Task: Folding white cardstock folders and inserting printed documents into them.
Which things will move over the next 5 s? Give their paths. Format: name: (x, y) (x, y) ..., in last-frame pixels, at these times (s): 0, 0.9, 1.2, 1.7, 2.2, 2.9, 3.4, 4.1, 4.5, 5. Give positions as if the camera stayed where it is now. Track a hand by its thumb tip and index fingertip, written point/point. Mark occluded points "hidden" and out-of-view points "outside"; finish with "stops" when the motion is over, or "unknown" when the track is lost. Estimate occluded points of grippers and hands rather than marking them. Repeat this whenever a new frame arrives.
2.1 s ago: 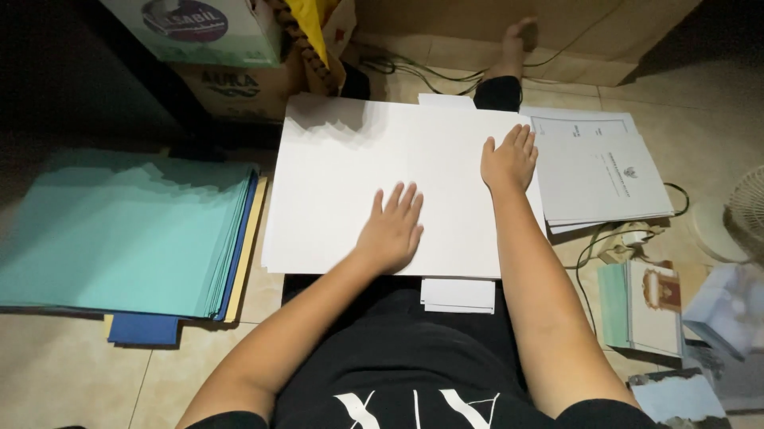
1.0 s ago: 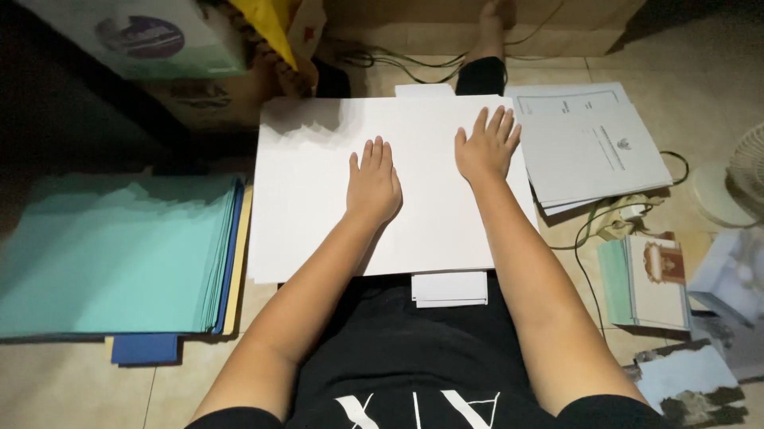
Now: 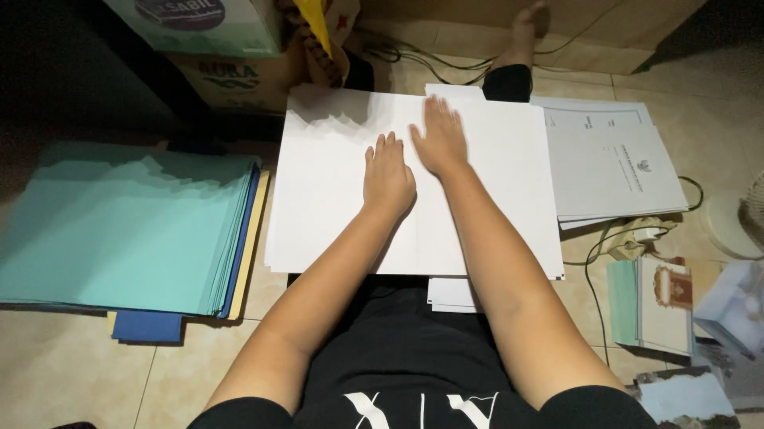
left hand: (398, 164)/(400, 144) (449, 217)/(436, 183) (442, 134)/(422, 105) (426, 184)/(420, 153) (411, 165)/(404, 142) (413, 173)/(411, 152) (414, 171)/(410, 150) (413, 170)/(410, 149) (408, 168)/(405, 145) (408, 167)/(400, 146)
right hand: (411, 126)/(430, 102) (486, 135)/(513, 122) (485, 141)/(517, 124) (466, 144)/(494, 121) (403, 149)/(408, 118) (490, 138)/(520, 125) (416, 157)/(426, 127) (490, 134)/(516, 121) (431, 171)/(448, 141) (439, 125)/(455, 104)

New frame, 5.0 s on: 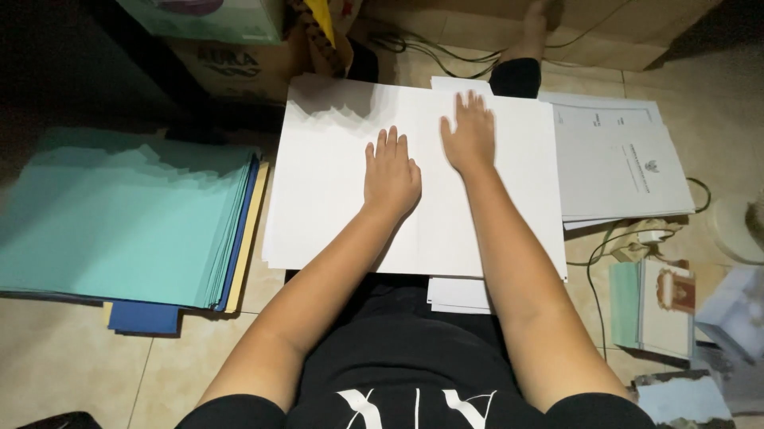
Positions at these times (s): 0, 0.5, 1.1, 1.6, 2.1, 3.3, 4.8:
left hand: (410, 162)/(402, 139) (432, 202)/(432, 173) (447, 124)/(431, 94) (446, 207)/(441, 176) (421, 192)/(411, 157) (444, 154)/(433, 123) (428, 137)/(413, 111)
right hand: (443, 119)/(460, 97) (493, 129)/(518, 114) (494, 141)/(522, 122) (490, 136)/(514, 121) (406, 151)/(412, 121) (494, 139)/(521, 126) (467, 147)/(485, 128)

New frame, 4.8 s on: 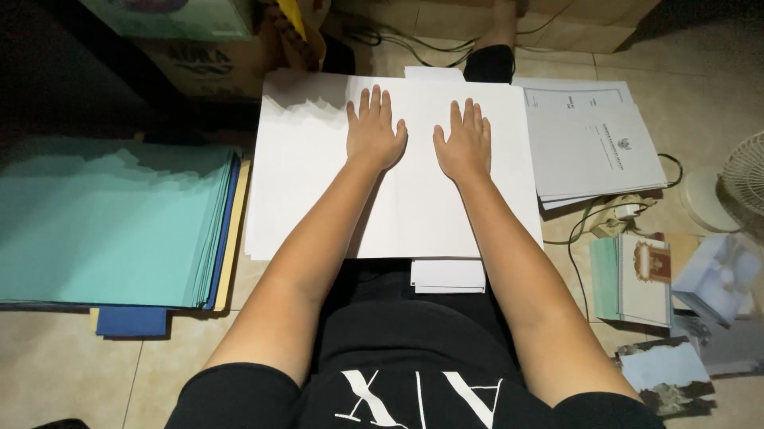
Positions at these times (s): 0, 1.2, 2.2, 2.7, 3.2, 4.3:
left hand: (400, 121)/(384, 96) (397, 124)/(383, 101) (423, 193)/(420, 158) (421, 128)/(400, 94) (415, 146)/(396, 111) (388, 134)/(385, 115)
right hand: (438, 128)/(455, 108) (439, 127)/(457, 108) (447, 112)/(471, 91) (473, 111)/(500, 94) (473, 111)/(505, 95) (461, 127)/(489, 111)

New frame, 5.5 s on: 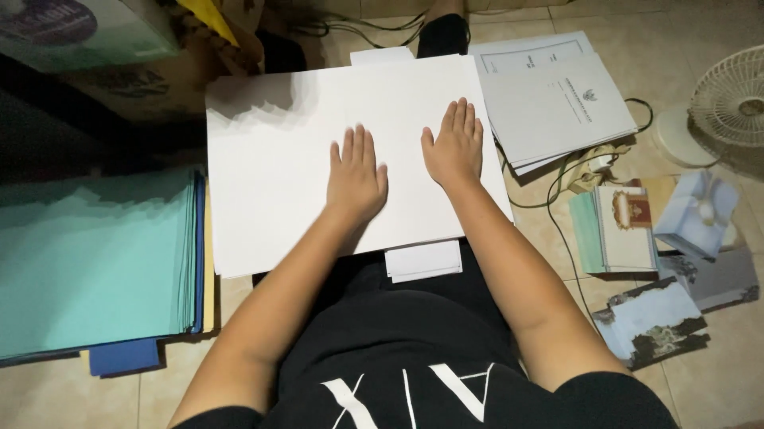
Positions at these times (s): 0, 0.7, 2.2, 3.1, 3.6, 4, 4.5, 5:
white cardstock folder with printed emblem: (559, 106) (559, 106) (564, 104) (531, 89) (425, 135) (346, 164) stops
left hand: (382, 166)/(366, 136) (365, 110)/(347, 85) (363, 114)/(346, 89) (368, 133)/(384, 131) (368, 165)/(353, 124) (352, 166)/(346, 132) (370, 177)/(355, 139) (371, 179)/(356, 140)
right hand: (427, 129)/(454, 107) (426, 130)/(451, 108) (515, 165)/(532, 150) (599, 131)/(591, 121) (520, 196)/(525, 171) (504, 180)/(511, 150) (499, 170)/(503, 146) (485, 172)/(504, 145)

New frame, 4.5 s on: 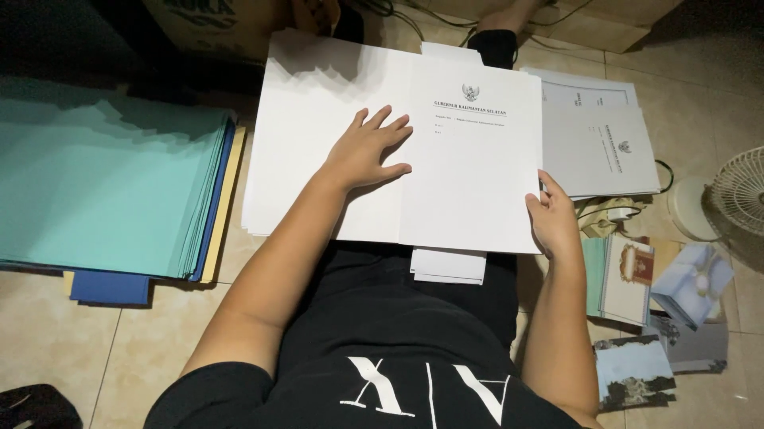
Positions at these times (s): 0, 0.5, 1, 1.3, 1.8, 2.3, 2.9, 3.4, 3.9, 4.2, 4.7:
left hand: (417, 170)/(410, 129) (416, 171)/(410, 130) (412, 167)/(408, 130) (392, 147)/(395, 121) (365, 154)/(377, 108) (385, 128)/(385, 105) (377, 124)/(383, 101) (372, 129)/(380, 96) (373, 127)/(378, 101) (369, 124)/(376, 98) (398, 141)/(387, 110)
right hand: (532, 196)/(541, 175) (521, 194)/(544, 174) (553, 171)/(526, 144) (445, 203)/(437, 163) (390, 192)/(398, 157) (390, 168)/(398, 135) (392, 151)/(405, 120) (388, 96)/(403, 64) (383, 173)/(400, 142) (385, 87)/(400, 60) (463, 156)/(483, 135)

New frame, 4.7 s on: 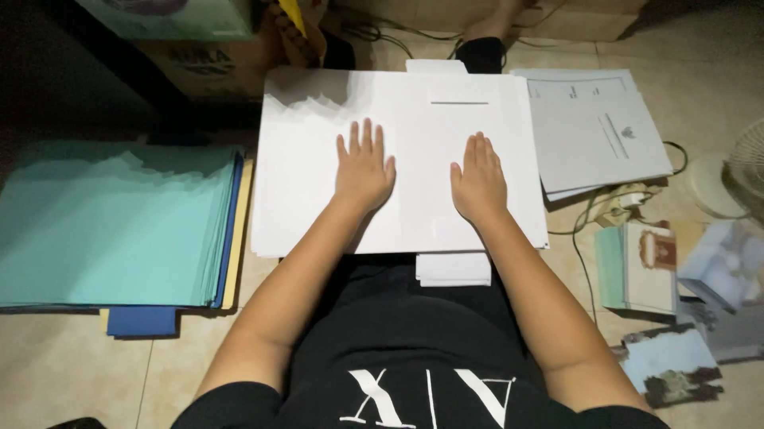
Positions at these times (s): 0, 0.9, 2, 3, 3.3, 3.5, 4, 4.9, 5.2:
left hand: (391, 158)/(378, 131) (413, 122)/(397, 99) (410, 121)/(394, 98) (412, 122)/(396, 99) (411, 121)/(396, 99) (410, 125)/(397, 103) (411, 129)/(395, 101) stops
right hand: (455, 164)/(473, 141) (508, 193)/(513, 161) (501, 181)/(531, 162) (482, 167)/(500, 137) (465, 165)/(471, 139) (442, 113)/(464, 98) (419, 99)/(435, 71) (435, 270)/(435, 195) (441, 223)/(458, 182)

